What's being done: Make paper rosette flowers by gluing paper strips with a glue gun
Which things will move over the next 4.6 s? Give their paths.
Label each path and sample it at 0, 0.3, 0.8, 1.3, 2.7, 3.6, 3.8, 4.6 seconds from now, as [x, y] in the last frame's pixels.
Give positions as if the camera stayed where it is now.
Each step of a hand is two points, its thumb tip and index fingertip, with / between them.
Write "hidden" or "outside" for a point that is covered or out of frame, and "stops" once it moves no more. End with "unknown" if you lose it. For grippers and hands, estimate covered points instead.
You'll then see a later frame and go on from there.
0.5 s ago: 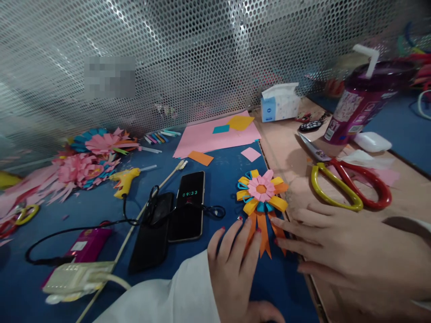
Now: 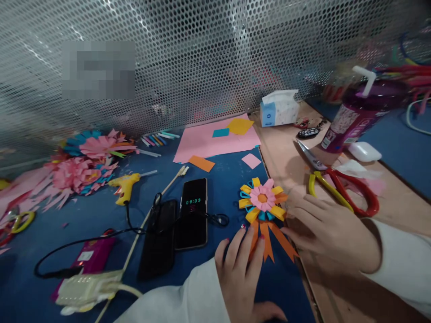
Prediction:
left hand: [292, 314]/[266, 240] [277, 277]/[268, 242] [292, 316]/[268, 243] [290, 307]/[271, 244] [284, 299]/[262, 238] [287, 310]/[264, 242] [289, 309]/[257, 242] [292, 312]/[257, 241]

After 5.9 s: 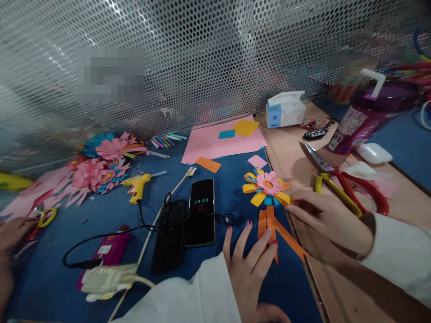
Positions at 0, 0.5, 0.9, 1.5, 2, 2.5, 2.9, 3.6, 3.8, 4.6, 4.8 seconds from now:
pink, yellow and blue paper rosette: [267, 188] [270, 202] stops
yellow glue gun: [137, 186] [137, 186] [137, 186] [138, 183] [144, 130] [237, 141] [255, 152] [246, 154] [239, 167] [229, 198] [228, 198]
orange notched paper strip: [262, 227] [262, 227] [262, 227] [262, 227] [262, 227] [262, 227] [256, 253] [218, 215] [183, 176] [190, 173] [192, 174]
orange notched paper strip: [272, 231] [272, 231] [272, 231] [277, 255] [279, 264] outside stops
left hand: outside/[277, 245] [255, 248]/[245, 212] [162, 185]/[149, 183] [145, 184]/[131, 183] [146, 157]/[124, 161] [243, 211]/[215, 202] [263, 245]/[247, 234] [224, 227]/[210, 217] [174, 174]/[167, 181] [198, 180]/[196, 184] unknown
right hand: [289, 207]/[288, 204] [298, 228]/[284, 224] [292, 265]/[265, 246] [297, 288]/[273, 267] outside/[272, 287] [231, 197]/[218, 182] [230, 166]/[238, 169] [226, 181]/[230, 175] [220, 194]/[223, 194] [214, 223]/[222, 232] [215, 223]/[224, 232]

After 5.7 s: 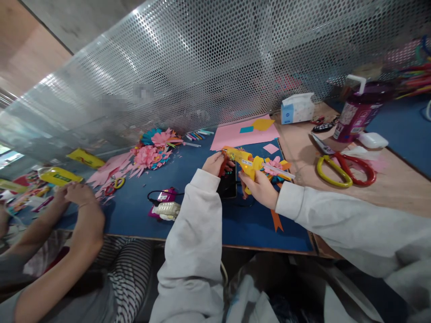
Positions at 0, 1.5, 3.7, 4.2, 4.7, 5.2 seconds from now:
pink, yellow and blue paper rosette: [275, 169] [275, 169] [272, 169] [282, 142] [276, 143] [272, 152]
yellow glue gun: [246, 163] [247, 162] [182, 162] stops
orange notched paper strip: [224, 160] [223, 152] [244, 161] [252, 168] [263, 177] [264, 182]
left hand: [226, 153]/[230, 158] [223, 150]/[227, 156] [248, 151]/[245, 152] [257, 158]/[251, 161] [270, 166]/[266, 165] [272, 169]/[266, 166]
right hand: [238, 173]/[243, 185] [237, 170]/[246, 179] [272, 167]/[271, 162] [281, 138]/[286, 138] [278, 137]/[281, 133] [270, 146]/[274, 142]

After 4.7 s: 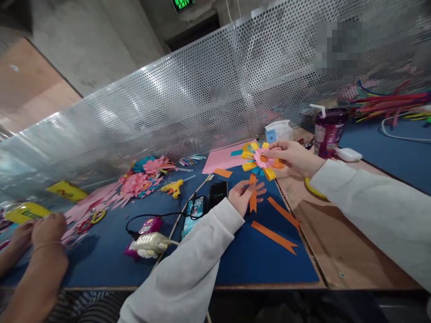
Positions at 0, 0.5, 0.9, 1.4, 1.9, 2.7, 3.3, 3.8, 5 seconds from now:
pink, yellow and blue paper rosette: [261, 160] [258, 168] [258, 168] [258, 168] [259, 170] [257, 171] [257, 173] [258, 173] [251, 176]
orange notched paper strip: [253, 194] [254, 199] [254, 200] [255, 200] [257, 200] [257, 199] [259, 202] [260, 203] hidden
left hand: [259, 182]/[256, 183] [262, 185]/[257, 184] [262, 187]/[257, 184] [261, 187]/[257, 182] [265, 191]/[259, 182] [258, 183]/[257, 183] [261, 185]/[260, 184] [265, 190]/[261, 185] [257, 191]/[254, 189]
right hand: [263, 154]/[265, 151] [256, 163]/[261, 159] [257, 163]/[260, 159] [256, 164]/[260, 159] [257, 165]/[261, 158] [258, 167]/[260, 158] [257, 168]/[260, 160] [258, 168]/[261, 160] [259, 178]/[262, 159]

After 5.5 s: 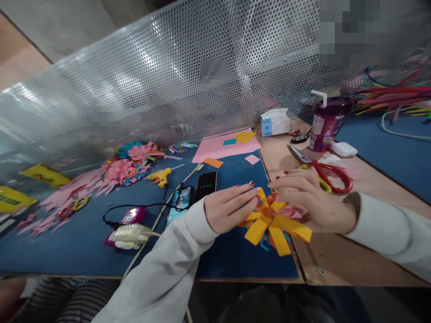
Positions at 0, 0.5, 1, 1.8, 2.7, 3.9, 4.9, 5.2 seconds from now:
pink, yellow and blue paper rosette: [273, 218] [278, 224] [277, 222] [280, 221] [278, 219] [278, 220] [273, 194] [276, 195]
orange notched paper strip: hidden [233, 192] [231, 191] [233, 187] [235, 184] [234, 186] [244, 201] [241, 198]
left hand: [251, 205]/[259, 201] [259, 213]/[262, 210] [254, 208]/[269, 206] [258, 216]/[266, 211] [260, 215]/[264, 212] [261, 216]/[264, 212] [265, 210]/[258, 190] [267, 212]/[261, 188]
right hand: [281, 212]/[274, 201] [284, 215]/[271, 217] [284, 215]/[271, 213] [285, 210]/[271, 215] [286, 211]/[273, 211] [285, 213]/[270, 216] [271, 195]/[263, 195] [274, 202]/[266, 198]

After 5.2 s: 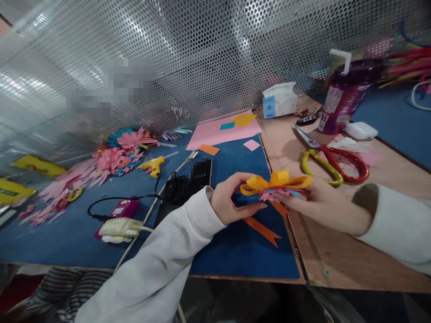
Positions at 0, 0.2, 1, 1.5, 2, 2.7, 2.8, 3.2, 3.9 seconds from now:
pink, yellow and blue paper rosette: [277, 188] [279, 207] [282, 221] [281, 219] [279, 218] [280, 216] [280, 216] [281, 220] [279, 221]
orange notched paper strip: [236, 191] [233, 189] [223, 179] hidden hidden hidden hidden [226, 174] [223, 173]
left hand: [266, 207]/[259, 179] [264, 211]/[264, 194] [265, 229]/[265, 211] [261, 221]/[263, 211] [266, 225]/[263, 204] [261, 217]/[265, 206] [262, 217]/[265, 207] [262, 219]/[263, 204] [259, 218]/[260, 205]
right hand: [274, 197]/[266, 191] [281, 208]/[271, 203] [288, 207]/[270, 212] [286, 210]/[273, 209] [284, 209]/[273, 211] [287, 205]/[272, 206] [287, 206]/[273, 207] [290, 206]/[270, 206] [291, 215]/[269, 204]

